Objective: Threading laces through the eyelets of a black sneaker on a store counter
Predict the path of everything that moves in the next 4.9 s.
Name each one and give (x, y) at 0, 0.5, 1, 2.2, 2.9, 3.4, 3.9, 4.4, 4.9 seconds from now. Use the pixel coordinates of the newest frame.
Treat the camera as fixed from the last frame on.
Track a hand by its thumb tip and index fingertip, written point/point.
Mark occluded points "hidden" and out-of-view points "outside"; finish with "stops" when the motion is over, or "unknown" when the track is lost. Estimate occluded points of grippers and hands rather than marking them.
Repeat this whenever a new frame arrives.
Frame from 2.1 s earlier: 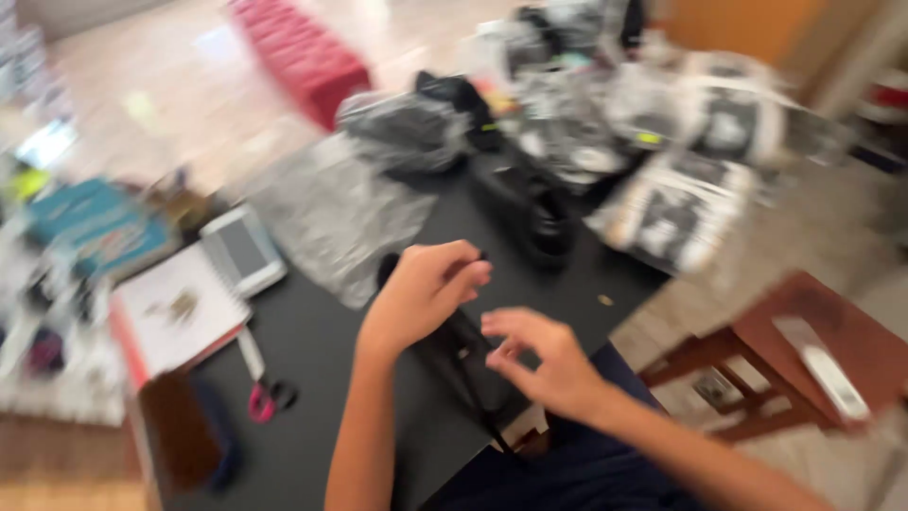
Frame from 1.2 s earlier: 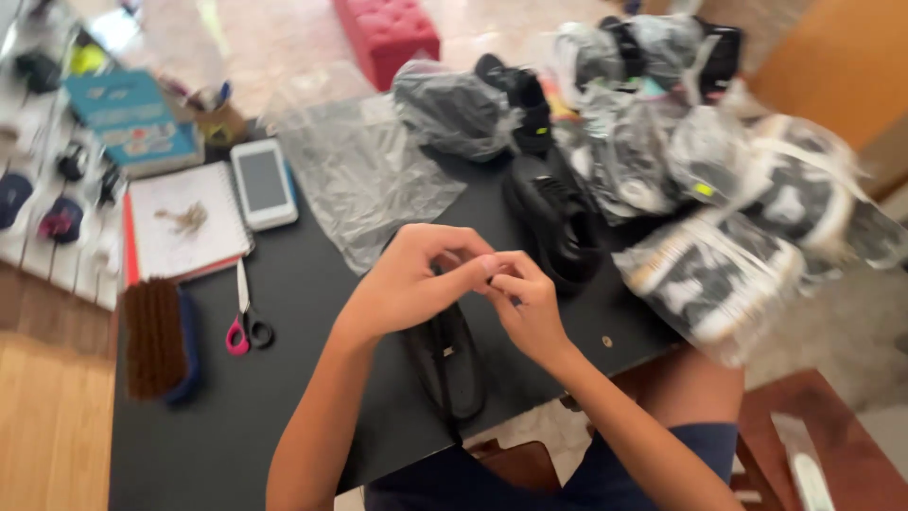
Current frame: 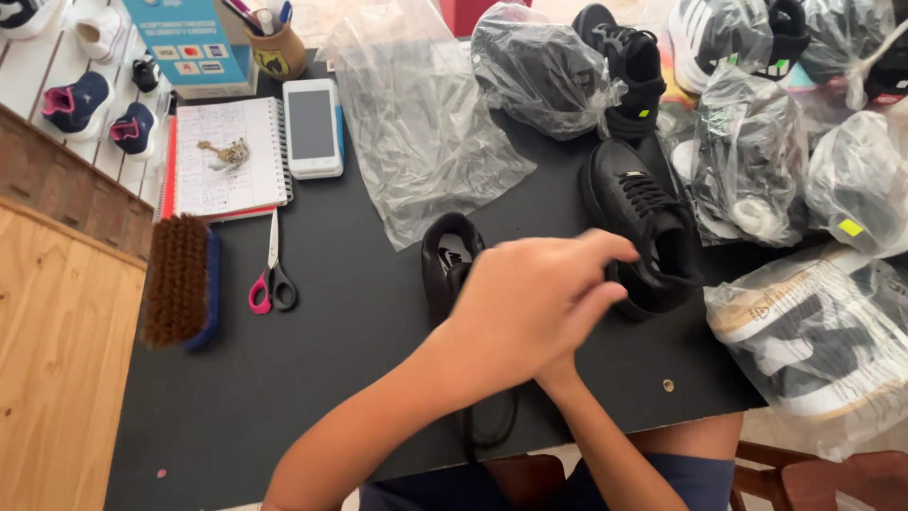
black leather sneaker: (457, 305) (475, 338) (467, 333) (480, 334) (489, 340) stops
black shoelace: (613, 270) (540, 359) (534, 359) (501, 309) (499, 304) (497, 306) (502, 311) (496, 310) (495, 312)
left hand: (613, 294)/(622, 257) (463, 293)/(459, 292) (476, 301)/(478, 300) (486, 314)/(488, 316) (488, 303)/(482, 313) (479, 312)/(475, 320) (485, 312)/(483, 320) (485, 307)/(485, 313) (479, 302)/(476, 311)
right hand: (511, 295)/(511, 294) (497, 294)/(509, 299) (495, 294)/(511, 306) (516, 313)/(503, 306) (515, 308)/(492, 285) (508, 315)/(499, 305) (504, 314)/(501, 311) (514, 319)/(504, 311) (496, 321)/(495, 301)

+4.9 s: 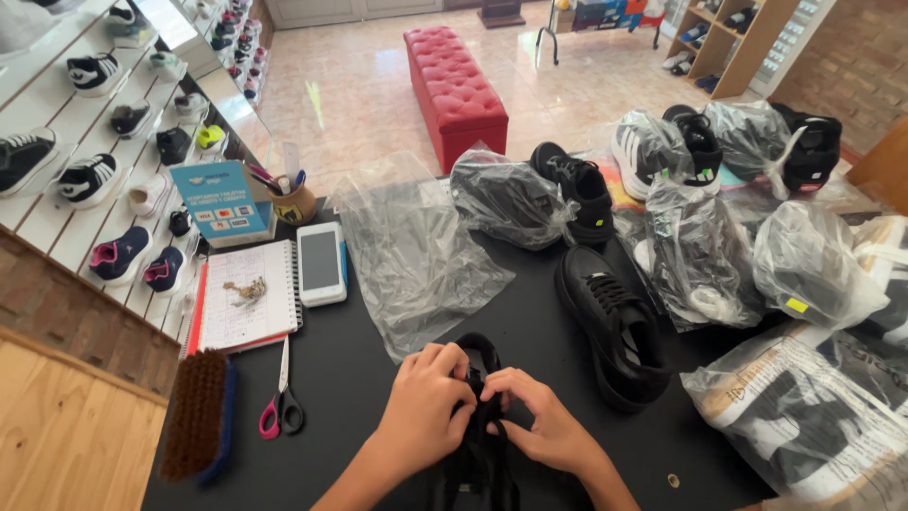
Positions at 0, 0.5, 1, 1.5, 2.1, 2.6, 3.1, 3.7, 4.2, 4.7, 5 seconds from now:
black leather sneaker: (478, 447) (472, 451) (465, 452) (468, 457) (495, 464) (473, 454) (467, 447) (463, 443) (451, 446) stops
black shoelace: (485, 414) (485, 436) (441, 367) (447, 321) (556, 407) (482, 429) (428, 429) (419, 428) (434, 484) (434, 506) (380, 504)
left hand: (470, 406)/(469, 414) (473, 408)/(464, 409) (374, 290)/(374, 301) (397, 185)/(388, 189) (521, 463)/(513, 412) (448, 466)/(448, 454) (342, 462)/(363, 393) (410, 450)/(391, 406) (417, 468)/(427, 445) (407, 458)/(419, 441) (426, 433)/(425, 422)
right hand: (487, 423)/(484, 403) (491, 422)/(488, 402) (488, 425)/(486, 400) (490, 435)/(487, 407) (636, 345)/(614, 355) (675, 349)/(679, 307) (471, 447)/(463, 440) (451, 435)/(453, 440) outside outside (462, 452)/(452, 441)

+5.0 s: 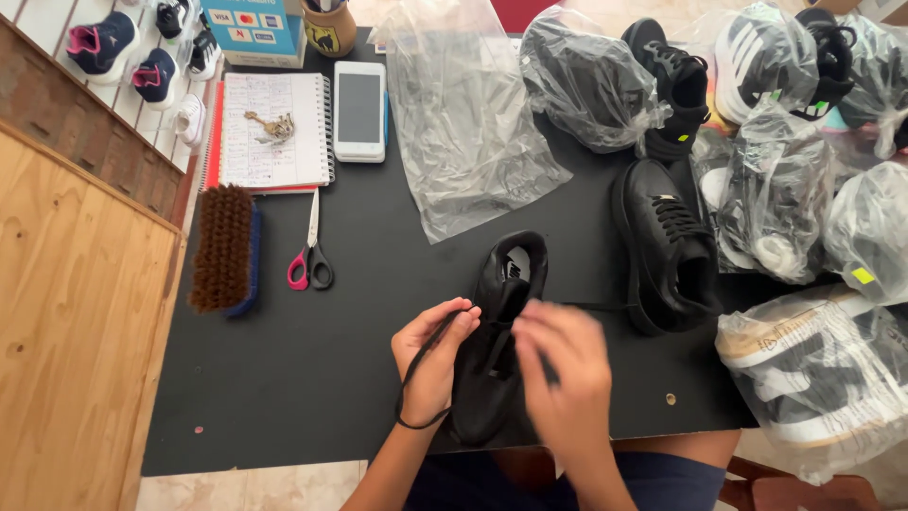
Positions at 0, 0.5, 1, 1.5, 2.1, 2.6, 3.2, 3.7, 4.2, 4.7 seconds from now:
black leather sneaker: (495, 341) (487, 342) (484, 343) (497, 328) (490, 318) (474, 333) (469, 331) (475, 332) (479, 333) (500, 333)
black shoelace: (414, 366) (437, 365) (461, 338) (470, 338) (469, 324) (424, 345) (399, 356) (391, 355) (412, 350) (443, 333)
left hand: (467, 314)/(466, 304) (479, 305)/(471, 295) (476, 302)/(478, 293) (488, 319)/(484, 291) (477, 295)/(477, 276) (449, 291)/(435, 289) (428, 287)/(415, 301) (435, 296)/(429, 284) (458, 295)/(456, 292) (489, 297)/(511, 282)
right hand: (516, 344)/(507, 332) (497, 312)/(500, 303) (493, 308)/(492, 304) (495, 302)/(490, 298) (488, 298)/(489, 294) (467, 298)/(468, 291) (448, 311)/(452, 296) (451, 311)/(457, 292) (452, 323)/(474, 294) (500, 310)/(505, 305)

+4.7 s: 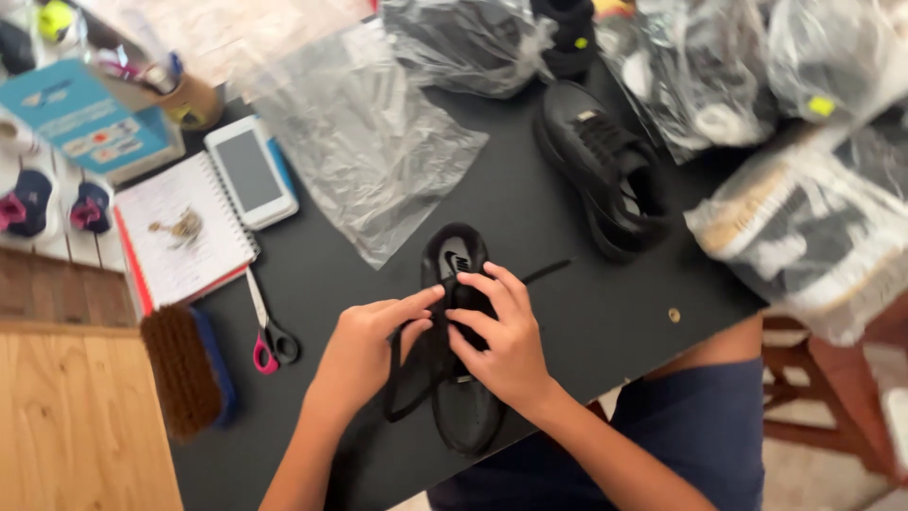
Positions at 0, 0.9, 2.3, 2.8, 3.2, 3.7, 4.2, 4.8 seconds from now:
black leather sneaker: (460, 341) (446, 346) (453, 363) (453, 348) (456, 352) stops
black shoelace: (393, 376) (363, 353) (445, 263) (426, 293) (442, 330) (462, 305) (448, 316) (462, 288)
left hand: (426, 317)/(441, 293) (415, 323)/(403, 311) (428, 341)/(426, 335) (428, 326)/(424, 321) (441, 309)/(436, 305) (462, 315)/(458, 328) (437, 302)/(446, 314) (443, 308)/(458, 298)
right hand: (449, 320)/(451, 313) (422, 326)/(423, 329) (533, 86)/(520, 103) (466, 325)/(469, 306) (431, 495)/(456, 488) (472, 294)/(461, 288) (468, 294)/(463, 290) (461, 288)/(462, 278)

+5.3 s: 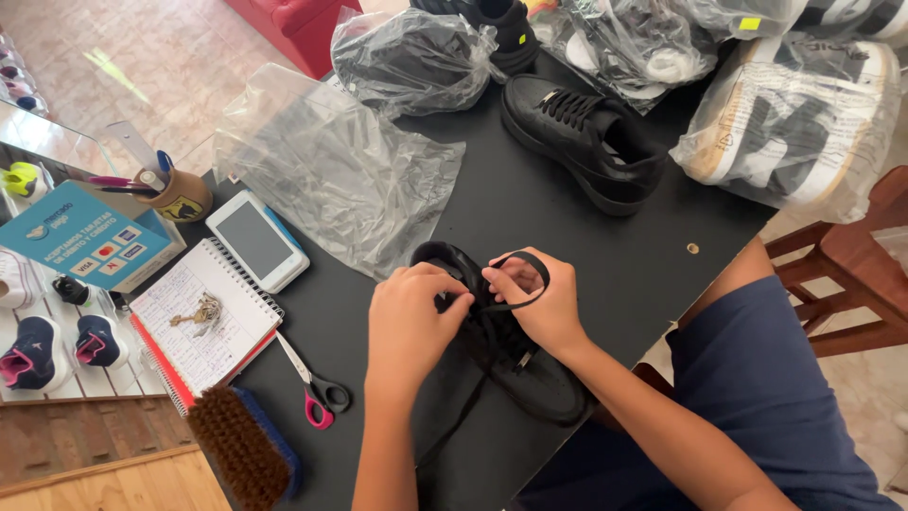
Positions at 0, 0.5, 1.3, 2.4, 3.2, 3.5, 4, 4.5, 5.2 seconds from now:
black leather sneaker: (499, 338) (500, 336) (501, 338) (505, 333) (496, 325) (497, 323) (495, 324) (505, 332) (534, 341)
black shoelace: (525, 291) (533, 307) (522, 327) (514, 300) (518, 300) (519, 291) (523, 289) (530, 291) (554, 306)
left hand: (465, 299)/(463, 299) (474, 300)/(476, 295) (475, 296)/(476, 292) (479, 293)/(479, 287) (480, 291)/(480, 290) (481, 288)/(482, 291) (480, 292)/(482, 293) (493, 295)/(494, 287) (534, 293)/(527, 293)
right hand: (489, 270)/(490, 266) (494, 273)/(497, 267) (491, 274)/(489, 272) (489, 280)/(493, 280) (495, 281)/(491, 286) (494, 275)/(497, 285) (489, 282)/(494, 282) (503, 283)/(485, 267) (559, 316)/(546, 280)

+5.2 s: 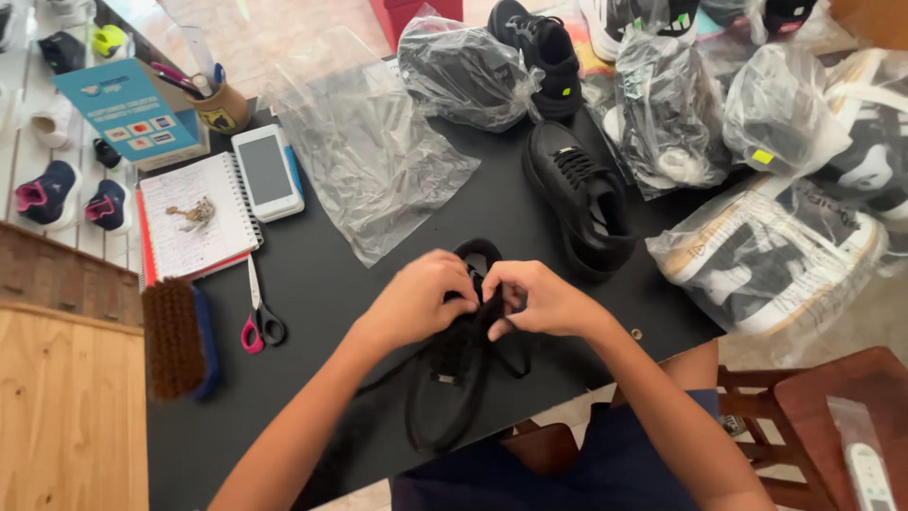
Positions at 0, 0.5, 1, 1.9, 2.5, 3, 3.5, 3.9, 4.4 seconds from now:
black leather sneaker: (454, 348) (487, 340) (492, 340) (485, 345) (486, 349) (486, 349) (486, 349) (490, 344) (491, 342)
black shoelace: (485, 326) (451, 254) (488, 358) (438, 296) (466, 296) (465, 285) (459, 300) (442, 347) (458, 343)
left hand: (472, 308)/(467, 306) (363, 202)/(349, 207) (491, 220)/(483, 233) (372, 308)/(381, 269) (473, 307)/(465, 273) (443, 290)/(446, 279) (443, 289)/(447, 277) (460, 297)/(446, 286) (465, 293)/(454, 287)
right hand: (486, 336)/(488, 301) (520, 280)/(506, 285) (500, 281)/(487, 236) (492, 314)/(489, 298) (470, 297)/(465, 305) (482, 292)/(461, 286) (483, 302)/(456, 300) (488, 298)/(488, 294) (476, 301)/(476, 295)

